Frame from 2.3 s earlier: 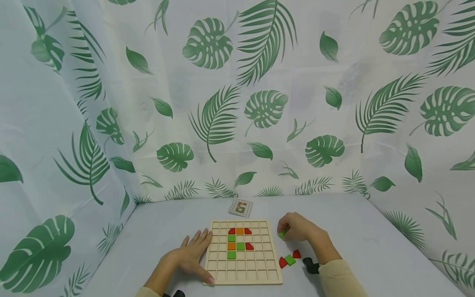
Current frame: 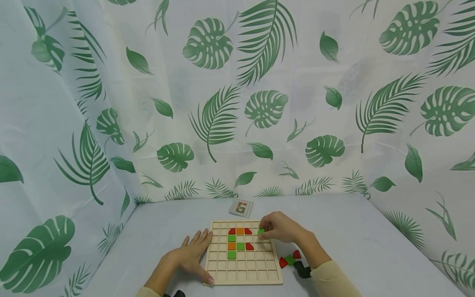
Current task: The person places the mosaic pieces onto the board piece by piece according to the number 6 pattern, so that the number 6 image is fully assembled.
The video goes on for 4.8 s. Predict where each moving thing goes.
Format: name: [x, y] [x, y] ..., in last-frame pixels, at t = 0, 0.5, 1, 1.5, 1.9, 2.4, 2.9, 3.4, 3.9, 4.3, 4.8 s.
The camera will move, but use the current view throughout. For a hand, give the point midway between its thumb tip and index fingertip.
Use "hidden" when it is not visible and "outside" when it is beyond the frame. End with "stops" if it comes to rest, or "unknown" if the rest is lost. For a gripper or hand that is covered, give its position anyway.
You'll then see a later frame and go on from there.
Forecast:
green square tile: [260, 232] [256, 238] [251, 250] [250, 253] stops
red quarter-circle tile: [283, 262] [283, 262] [283, 262] [283, 262] [283, 262] [283, 262] [283, 262] [283, 262] [282, 262] [280, 252] [280, 247]
right hand: [266, 236] [261, 241] [257, 252] [256, 257] [256, 257] [257, 256] [262, 250] [263, 250] [289, 258] [289, 254] [289, 249]

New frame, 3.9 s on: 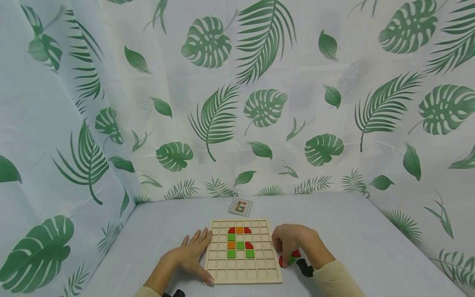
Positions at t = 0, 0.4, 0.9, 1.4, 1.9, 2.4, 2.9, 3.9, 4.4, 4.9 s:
red quarter-circle tile: [281, 261] [279, 251] [279, 246] [287, 248] [285, 246] [267, 229] [254, 231] [233, 252] [232, 260] [233, 263]
right hand: [289, 257] [288, 253] [288, 248] [289, 245] [295, 248] [272, 233] [258, 230] [238, 249] [237, 256] [237, 260]

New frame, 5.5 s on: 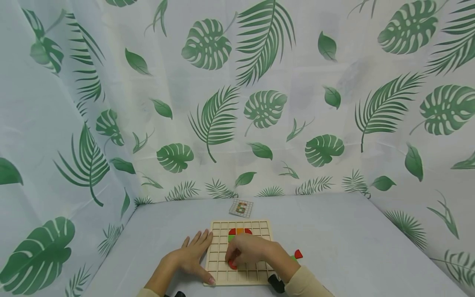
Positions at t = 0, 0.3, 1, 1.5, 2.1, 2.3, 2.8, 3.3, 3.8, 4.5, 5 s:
green square tile: [295, 259] [295, 259] [295, 259] [295, 259] [295, 259] [295, 259] [295, 259] [294, 263] [288, 252] [280, 239] [270, 228]
right hand: [237, 263] [238, 263] [241, 264] [247, 249] [267, 235] [271, 235] [283, 243] [294, 254] [297, 253] [288, 240] [274, 229]

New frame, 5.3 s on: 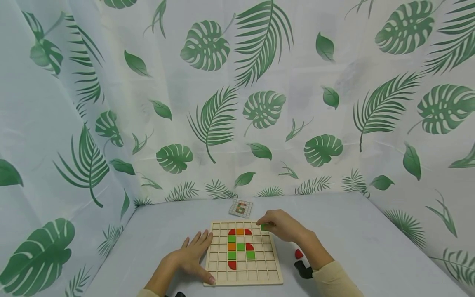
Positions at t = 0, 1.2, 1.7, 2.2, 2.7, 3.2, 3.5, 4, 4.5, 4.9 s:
green square tile: [265, 227] [247, 245] [243, 255] [242, 260] [242, 264] stops
right hand: [268, 226] [252, 242] [249, 252] [248, 256] [247, 260] [248, 266] [248, 266] [248, 267] [253, 248] [264, 236]

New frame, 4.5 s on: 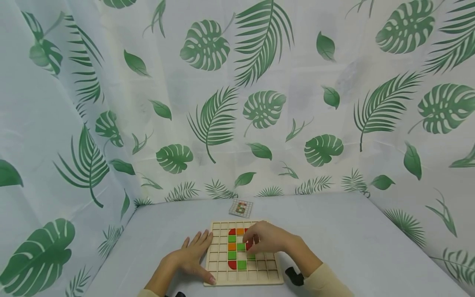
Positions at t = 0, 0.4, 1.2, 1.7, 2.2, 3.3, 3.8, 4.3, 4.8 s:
red quarter-circle tile: [300, 253] [300, 253] [300, 253] [300, 253] [301, 254] [291, 249] [289, 247] [273, 235] [261, 236]
right hand: [253, 248] [265, 236] [284, 239] [292, 241] [303, 250] [303, 251] [300, 248] [281, 237] [267, 235]

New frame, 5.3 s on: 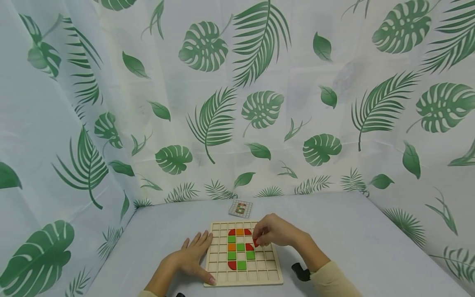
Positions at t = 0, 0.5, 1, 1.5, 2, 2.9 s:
red quarter-circle tile: [257, 243] [254, 252] [253, 262] [252, 264] stops
right hand: [263, 241] [261, 251] [260, 258] [259, 261] [258, 262] [256, 256]

